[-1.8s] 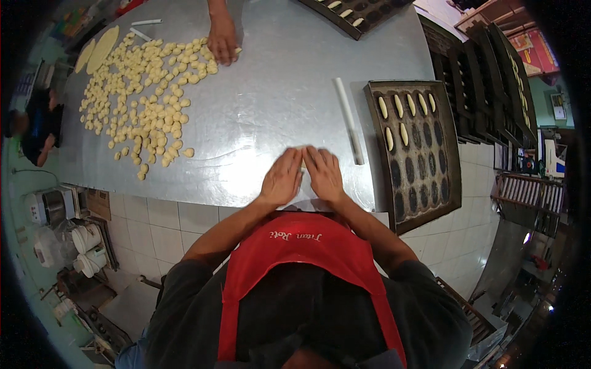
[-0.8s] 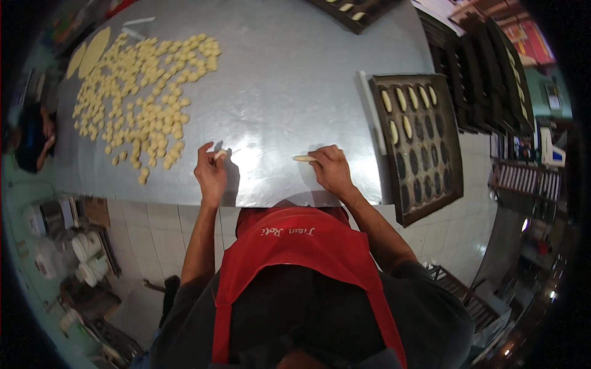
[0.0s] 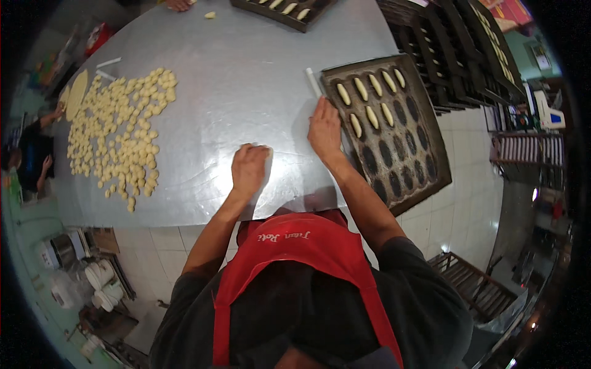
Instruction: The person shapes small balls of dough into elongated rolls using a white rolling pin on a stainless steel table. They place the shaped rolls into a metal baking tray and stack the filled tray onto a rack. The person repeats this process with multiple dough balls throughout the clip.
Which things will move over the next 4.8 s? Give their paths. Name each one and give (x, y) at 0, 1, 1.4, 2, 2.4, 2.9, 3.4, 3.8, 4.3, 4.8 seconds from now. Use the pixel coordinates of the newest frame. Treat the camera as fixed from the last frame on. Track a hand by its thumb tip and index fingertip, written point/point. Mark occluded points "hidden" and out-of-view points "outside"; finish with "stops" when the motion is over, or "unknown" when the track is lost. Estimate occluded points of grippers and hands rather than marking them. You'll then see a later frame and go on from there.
white rolling pin: (325, 106) (308, 122) (308, 122) (308, 122) (308, 122) (318, 119) (274, 146) (300, 142) (305, 131) (305, 131)
dough piece: (267, 151) (267, 162) (266, 165) (264, 170) (397, 86) (400, 110) stops
dough piece: hidden hidden hidden (186, 168) (227, 165) (270, 153) (273, 149) (277, 154) hidden hidden
left hand: (265, 159)/(267, 147) (267, 166)/(261, 147) (248, 176)/(242, 165) (188, 168)/(184, 166) (232, 163)/(227, 156) (268, 154)/(266, 140) (258, 139)/(249, 113) (274, 176)/(274, 155) (263, 179)/(261, 166) (166, 179)/(161, 174)
right hand: (313, 115)/(321, 100) (276, 163)/(269, 146) (250, 152)/(249, 128) (265, 174)/(262, 158) (398, 95)/(408, 88) (313, 122)/(320, 109) (275, 147)/(279, 124) (295, 150)/(294, 133) (263, 144)/(262, 130) (247, 154)/(253, 134)

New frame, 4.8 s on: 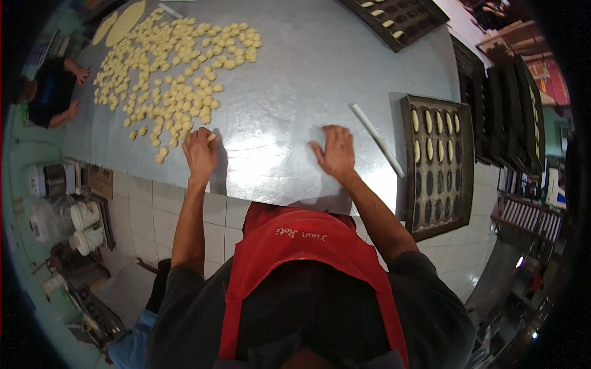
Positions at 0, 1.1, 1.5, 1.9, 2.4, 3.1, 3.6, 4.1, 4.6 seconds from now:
white rolling pin: (378, 139) (375, 139) (343, 141) (363, 150) (383, 140) (383, 140) (383, 140) (356, 158) (339, 170)
dough piece: (211, 137) (333, 149) (331, 146) (329, 151) (328, 155) (325, 161) (438, 187) (421, 184) (421, 184)
dough piece: hidden hidden hidden hidden hidden (195, 144) (301, 142) (328, 151) (330, 151)
left hand: (213, 139)/(209, 132) (326, 153)/(328, 145) (318, 127)/(314, 100) (323, 183)/(329, 163) (326, 171)/(325, 160) (196, 143)/(192, 145) (303, 142)/(304, 135) (326, 165)/(334, 144) (321, 180)/(327, 155)
right hand: (314, 142)/(326, 125) (368, 144)/(372, 134) (338, 140)/(341, 123) (358, 152)/(362, 140) (324, 141)/(323, 137) (324, 166)/(328, 146) (427, 191)/(436, 187) (352, 163)/(355, 155) (336, 174)/(344, 164)

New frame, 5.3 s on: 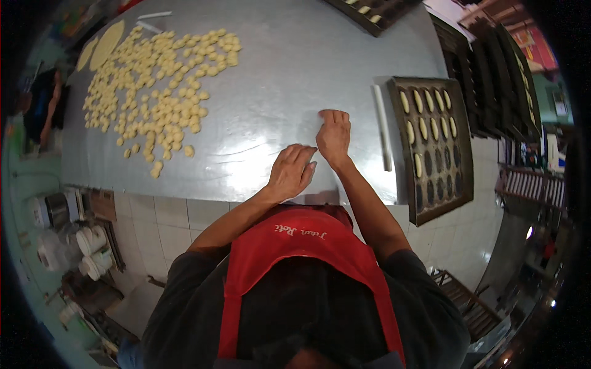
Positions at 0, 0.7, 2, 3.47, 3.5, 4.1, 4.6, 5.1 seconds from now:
white rolling pin: (382, 126) (382, 126) (336, 142) (375, 123) (375, 123) (375, 123) (335, 141) (346, 131)
dough piece: (322, 149) (322, 154) (428, 159) stops
dough piece: (188, 151) (247, 148) (329, 137) (322, 152) (323, 153) (438, 156) stops
dough piece: hidden hidden hidden (233, 143) (237, 144) (285, 137) (325, 140) (322, 141)
left hand: (313, 165)/(315, 151) (248, 150)/(240, 143) (314, 134)/(311, 108) (232, 140)/(228, 143) (240, 143)/(236, 146) (290, 139)/(285, 130) (319, 139)/(316, 113) (321, 178)/(323, 155)
right hand: (318, 124)/(321, 112) (324, 164)/(328, 150) (331, 145)/(336, 128) (319, 155)/(323, 135) (326, 161)/(328, 141) (437, 167)/(444, 159) (333, 152)/(330, 139) (349, 144)/(353, 134)

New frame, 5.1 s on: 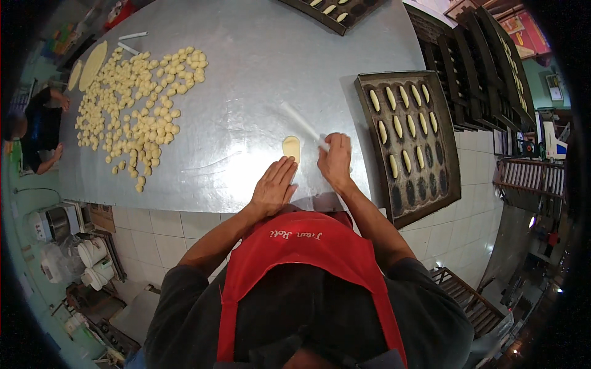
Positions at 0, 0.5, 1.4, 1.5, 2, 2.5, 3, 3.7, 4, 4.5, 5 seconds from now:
white rolling pin: (317, 137) (354, 111) (354, 111) (354, 111) (354, 111) (293, 141) (322, 125) (350, 122) stops
dough piece: (291, 149) (299, 149) (315, 149) (369, 133) (432, 155) stops
dough piece: hidden hidden (198, 145) (206, 144) (286, 147) (290, 144) (290, 148) (336, 142) (357, 140) (392, 137) (442, 150)
dough piece: hidden hidden hidden hidden hidden hidden hidden hidden (177, 130) (238, 152) (274, 150)
left hand: (292, 185)/(293, 162) (288, 173)/(288, 157) (200, 148)/(196, 141) (208, 147)/(205, 140) (283, 150)/(280, 141) (279, 131)/(272, 106) (292, 172)/(292, 152) (212, 149)/(210, 143) (184, 126)/(178, 133) (242, 152)/(239, 146) (276, 152)/(273, 142)
right hand: (320, 149)/(324, 139) (288, 144)/(290, 138) (320, 154)/(321, 146) (369, 142)/(376, 133) (366, 140)/(371, 126) (299, 144)/(295, 130) (319, 145)/(318, 128) (273, 170)/(279, 143) (269, 150)/(273, 132) (390, 145)/(396, 137) (382, 144)/(385, 132)

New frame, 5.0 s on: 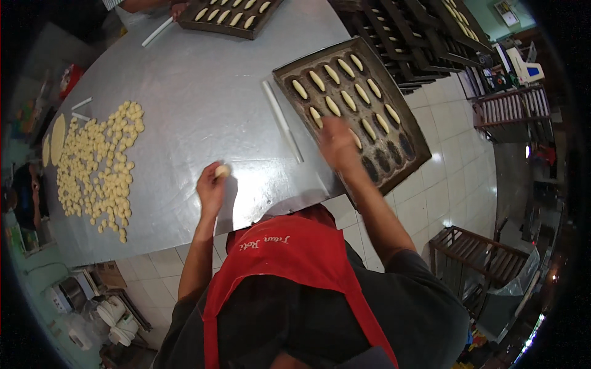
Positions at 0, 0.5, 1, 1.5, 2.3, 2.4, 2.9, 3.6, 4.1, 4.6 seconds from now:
white rolling pin: (283, 121) (236, 165) (266, 135) (292, 110) (292, 110) (292, 110) (292, 110) (242, 168) (273, 119) (273, 119)
dough piece: (222, 171) (234, 166) (240, 169) (242, 171) (245, 175) (275, 164) (357, 176) stops
dough piece: hidden hidden hidden hidden (184, 173) (191, 174) (236, 163) (240, 163) (247, 177) (260, 170)
left hand: (225, 172)/(219, 164) (218, 154)/(203, 134) (248, 186)/(240, 167) (232, 187)/(228, 179) (186, 170)/(182, 168) (194, 171)/(190, 167) (238, 163)/(233, 150) (231, 164)/(221, 142) (250, 184)/(240, 165) (176, 176)/(173, 170)
right hand: (323, 131)/(323, 118) (242, 159)/(234, 148) (267, 154)/(261, 139) (229, 161)/(225, 139) (255, 178)/(251, 170) (283, 173)/(285, 163) (304, 150)/(307, 135) (251, 171)/(249, 154) (257, 178)/(244, 163) (237, 195)/(235, 169)

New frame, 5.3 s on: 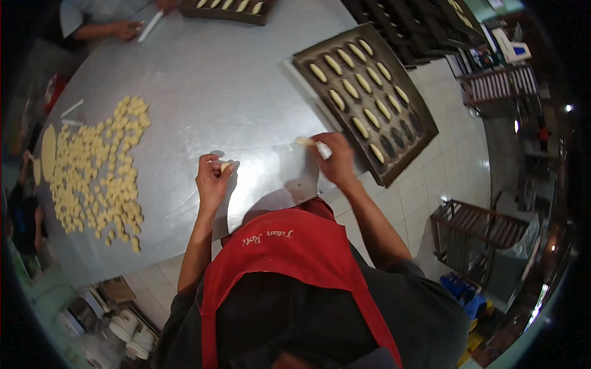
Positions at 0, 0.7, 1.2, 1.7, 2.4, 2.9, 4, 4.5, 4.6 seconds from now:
white rolling pin: (312, 96) (303, 96) (269, 155) (301, 105) (301, 105) (301, 105) (264, 141) (293, 117) (293, 117)
dough piece: (307, 142) (389, 144) stops
dough piece: (225, 167) (265, 148) (264, 150) (272, 160) (288, 152) (301, 146) (399, 137) stops
dough piece: hidden hidden hidden hidden (139, 139) (214, 162) (257, 147) (264, 148) (266, 155)
left hand: (229, 165)/(220, 155) (269, 157)/(266, 148) (254, 153)/(238, 130) (274, 170)/(262, 149) (143, 139)/(138, 145) (215, 161)/(212, 156) (240, 136)/(222, 115) (265, 159)/(253, 141) (264, 156)/(253, 138)
right hand: (313, 148)/(315, 138) (295, 110)/(297, 98) (277, 157)/(274, 141) (280, 162)/(266, 146) (246, 151)/(248, 126) (310, 151)/(309, 143) (259, 137)/(254, 120) (277, 139)/(270, 126) (271, 150)/(261, 139)

